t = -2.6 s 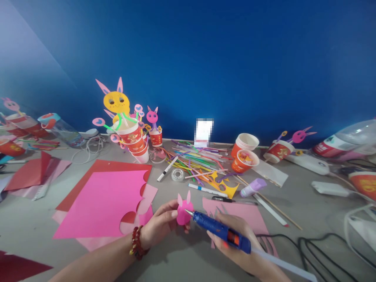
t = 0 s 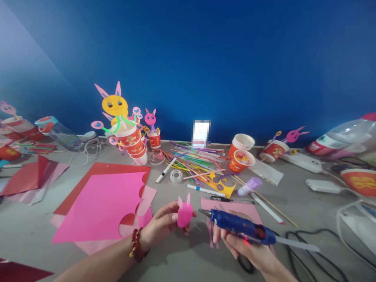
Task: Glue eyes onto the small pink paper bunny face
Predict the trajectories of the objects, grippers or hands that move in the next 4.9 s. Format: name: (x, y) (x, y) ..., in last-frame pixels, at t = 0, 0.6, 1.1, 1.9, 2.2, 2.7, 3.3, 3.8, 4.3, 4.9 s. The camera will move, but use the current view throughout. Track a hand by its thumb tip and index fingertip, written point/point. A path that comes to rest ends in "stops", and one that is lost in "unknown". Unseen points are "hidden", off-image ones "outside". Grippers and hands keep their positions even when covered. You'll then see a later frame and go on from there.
small pink paper bunny face: (185, 215) (179, 211) (180, 210) (176, 206) (177, 208) (179, 207) (180, 211) (190, 207) (184, 206) (186, 210)
blue hot glue gun: (240, 226) (340, 232) (289, 190) (274, 184) (267, 182) (272, 184) stops
left hand: (179, 216)/(190, 211) (175, 206)/(185, 208) (174, 206)/(183, 203) (172, 204)/(180, 202) (173, 205)/(181, 203) (173, 205)/(182, 203) (176, 211)/(185, 206) (177, 217)/(184, 204) (178, 206)/(176, 208) (181, 210)/(178, 213)
right hand: (222, 232)/(220, 240) (311, 222)/(300, 219) (301, 203)/(297, 194) unknown

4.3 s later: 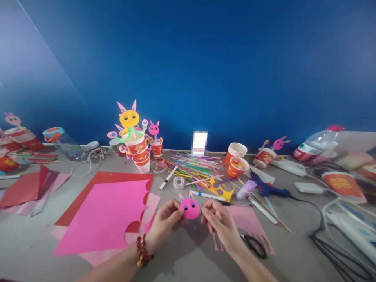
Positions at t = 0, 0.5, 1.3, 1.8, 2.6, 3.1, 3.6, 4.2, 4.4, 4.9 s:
small pink paper bunny face: (190, 208) (191, 213) (190, 210) (189, 211) (198, 204) (205, 196) (209, 192) (200, 201) (196, 207) (181, 189)
left hand: (185, 209)/(182, 212) (187, 212)/(184, 216) (190, 209)/(186, 216) (190, 210)/(189, 216) (170, 200)/(170, 203) (107, 221)/(100, 216) unknown
right hand: (202, 207)/(203, 215) (199, 209)/(202, 216) (196, 212)/(200, 220) (198, 212)/(200, 220) (205, 205)/(208, 213) (213, 199)/(215, 207) (218, 195)/(217, 202) (209, 204)/(211, 211) (204, 207)/(207, 214) (205, 205)/(203, 211)

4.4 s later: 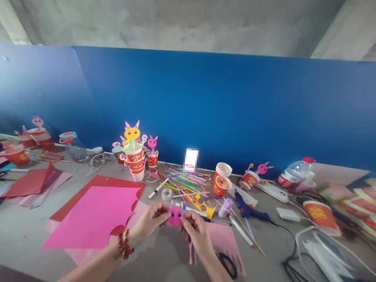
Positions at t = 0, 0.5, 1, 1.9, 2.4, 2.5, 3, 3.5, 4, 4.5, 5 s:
small pink paper bunny face: (176, 215) (167, 200) stops
black-handled scissors: (219, 255) (219, 255) (219, 255) (212, 248) (221, 264) (229, 273) (243, 265) (244, 267) (245, 269) (245, 269) (235, 259)
light pink paper scrap with cut fringe: (217, 240) (217, 240) (217, 240) (217, 240) (204, 233) (204, 233) (187, 235) (186, 235) (187, 235) (192, 236) (201, 235)
left hand: (172, 213)/(170, 217) (164, 199)/(162, 201) (163, 198)/(162, 199) (185, 276)/(199, 246) (177, 276)/(194, 249) (175, 277)/(193, 250) (157, 273)/(174, 247) outside/(182, 248) (163, 274)/(175, 236) (171, 277)/(182, 234) (185, 265)/(192, 231)
right hand: (182, 216)/(185, 224) (183, 214)/(182, 221) (187, 212)/(186, 219) (219, 251)/(211, 242) (232, 274)/(219, 257) (237, 280)/(225, 262) (249, 273)/(242, 261) (222, 242)/(218, 239) (200, 232)/(196, 229) (204, 245)/(199, 238) (234, 262)/(231, 248)

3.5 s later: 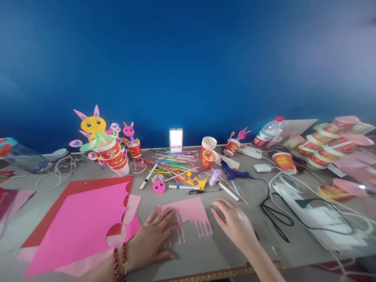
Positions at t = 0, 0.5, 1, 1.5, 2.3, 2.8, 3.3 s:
black-handled scissors: (235, 220) (237, 223) (237, 223) (228, 218) (245, 215) (217, 211) hidden
light pink paper scrap with cut fringe: (184, 213) (185, 213) (189, 211) (198, 208) (210, 207) (208, 208) (206, 207)
left hand: (174, 260)/(183, 224) (169, 251)/(174, 216) (177, 251)/(180, 213) (188, 238)/(189, 207) (203, 248)/(204, 211) (205, 247)/(205, 211) (168, 182)/(169, 184)
right hand: (217, 208)/(213, 207) (197, 206)/(192, 204) (202, 215)/(196, 210) (227, 219)/(224, 209) (242, 214)/(240, 211) (219, 212)/(212, 205) (208, 210)/(201, 208)

